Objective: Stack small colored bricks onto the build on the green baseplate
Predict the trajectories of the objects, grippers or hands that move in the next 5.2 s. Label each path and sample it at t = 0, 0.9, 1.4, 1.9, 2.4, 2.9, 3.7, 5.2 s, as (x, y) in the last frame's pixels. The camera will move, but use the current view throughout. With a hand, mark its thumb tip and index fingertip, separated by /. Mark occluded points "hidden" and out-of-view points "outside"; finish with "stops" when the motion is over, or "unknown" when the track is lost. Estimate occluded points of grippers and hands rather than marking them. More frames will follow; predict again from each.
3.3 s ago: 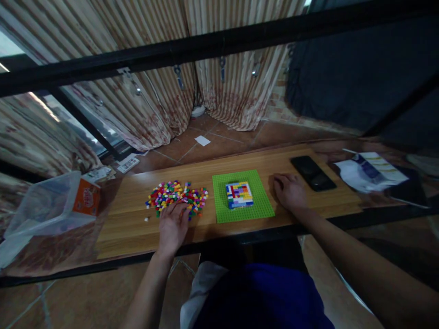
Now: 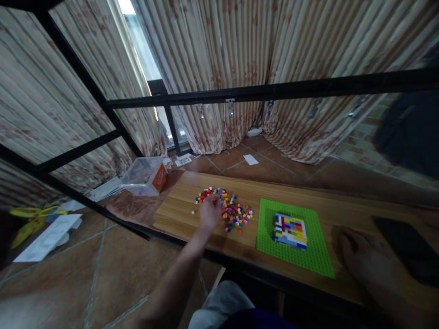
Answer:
long red brick: hidden hidden (227, 204) (282, 240) (285, 237) (291, 233) stops
left hand: (219, 202)/(221, 199) (203, 196)/(207, 195) (231, 207)/(230, 205) (283, 243)/(281, 237) (284, 237)/(288, 235) (294, 236)/(299, 236) (285, 243)/(293, 236) (192, 208)/(192, 200)

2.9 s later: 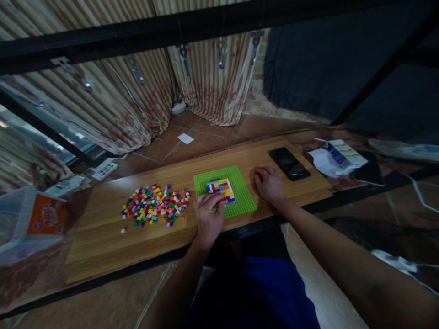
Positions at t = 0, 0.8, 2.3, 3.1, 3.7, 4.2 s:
left hand: (223, 200)/(227, 197) (220, 208)/(224, 199) (118, 231)/(115, 221) (123, 229)/(123, 223) stops
right hand: (256, 176)/(254, 172) (256, 176)/(254, 173) (184, 222)/(180, 222) (233, 203)/(232, 202) (230, 196)/(231, 195) (231, 194)/(232, 192)

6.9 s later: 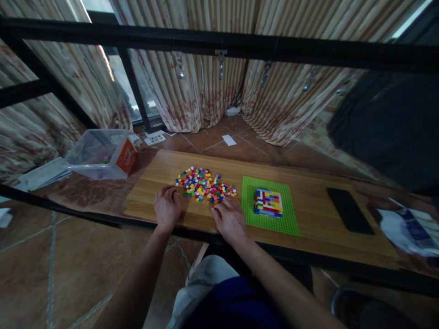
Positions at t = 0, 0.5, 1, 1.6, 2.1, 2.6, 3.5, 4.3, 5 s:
small orange brick: hidden (211, 204) (277, 214) (281, 209) (284, 209) (284, 209) hidden hidden hidden
right hand: (215, 209)/(214, 212) (213, 210)/(208, 211) (279, 215)/(273, 213) (285, 210)/(282, 210) (288, 211)/(284, 209) (286, 209)/(284, 209) (266, 211)/(262, 208) (233, 203)/(225, 198) (233, 202)/(226, 199)

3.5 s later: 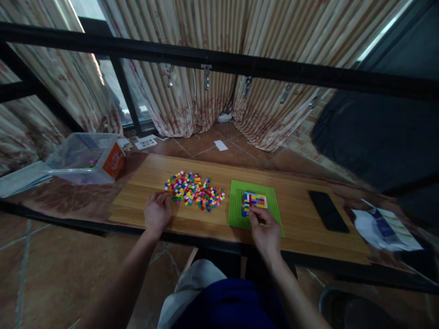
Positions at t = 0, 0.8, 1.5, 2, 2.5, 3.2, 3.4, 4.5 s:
small pink brick: hidden hidden hidden (216, 204) (219, 201) (224, 201) (245, 213) (266, 213)
right hand: (251, 213)/(248, 211) (221, 207)/(214, 202) (221, 206)/(215, 204) (220, 208)/(214, 209) (221, 205)/(215, 204) (228, 207)/(223, 205) (245, 216)/(242, 214) (269, 215)/(267, 214)

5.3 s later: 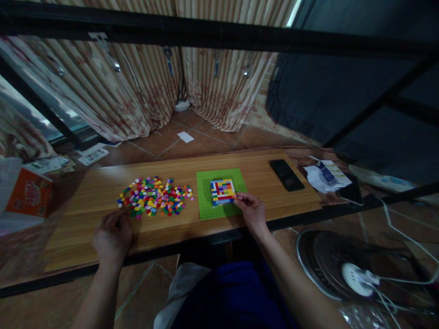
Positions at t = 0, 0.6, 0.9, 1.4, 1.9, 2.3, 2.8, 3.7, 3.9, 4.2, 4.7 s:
small red brick: hidden hidden hidden hidden hidden (221, 207) (232, 199) (233, 197) (233, 198) hidden hidden
right hand: (235, 198)/(236, 196) (234, 199)/(236, 196) (229, 203)/(228, 200) (191, 199)/(189, 201) (193, 207)/(189, 211) (223, 208)/(220, 209) (234, 200)/(232, 200) (231, 199)/(234, 197) (232, 201)/(235, 197) (217, 208)/(214, 205) (194, 196)/(187, 197)

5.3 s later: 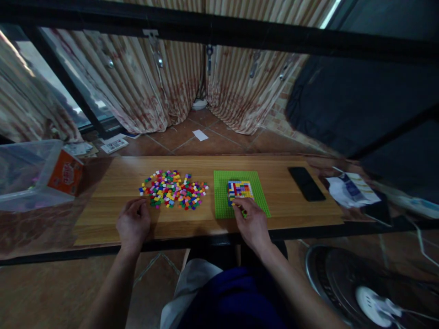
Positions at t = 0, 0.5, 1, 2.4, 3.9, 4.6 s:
small yellow brick: (233, 203) (247, 200) (248, 200) hidden hidden hidden
left hand: (144, 204)/(147, 202) (144, 204)/(146, 201) (144, 203)/(144, 200) (145, 204)/(147, 202) (245, 204)/(248, 205) (247, 202)/(248, 204)
right hand: (236, 206)/(230, 203) (251, 202)/(244, 201) (250, 200)/(248, 200) (261, 198)/(261, 198) (271, 194)/(265, 194) (272, 195)/(265, 194)

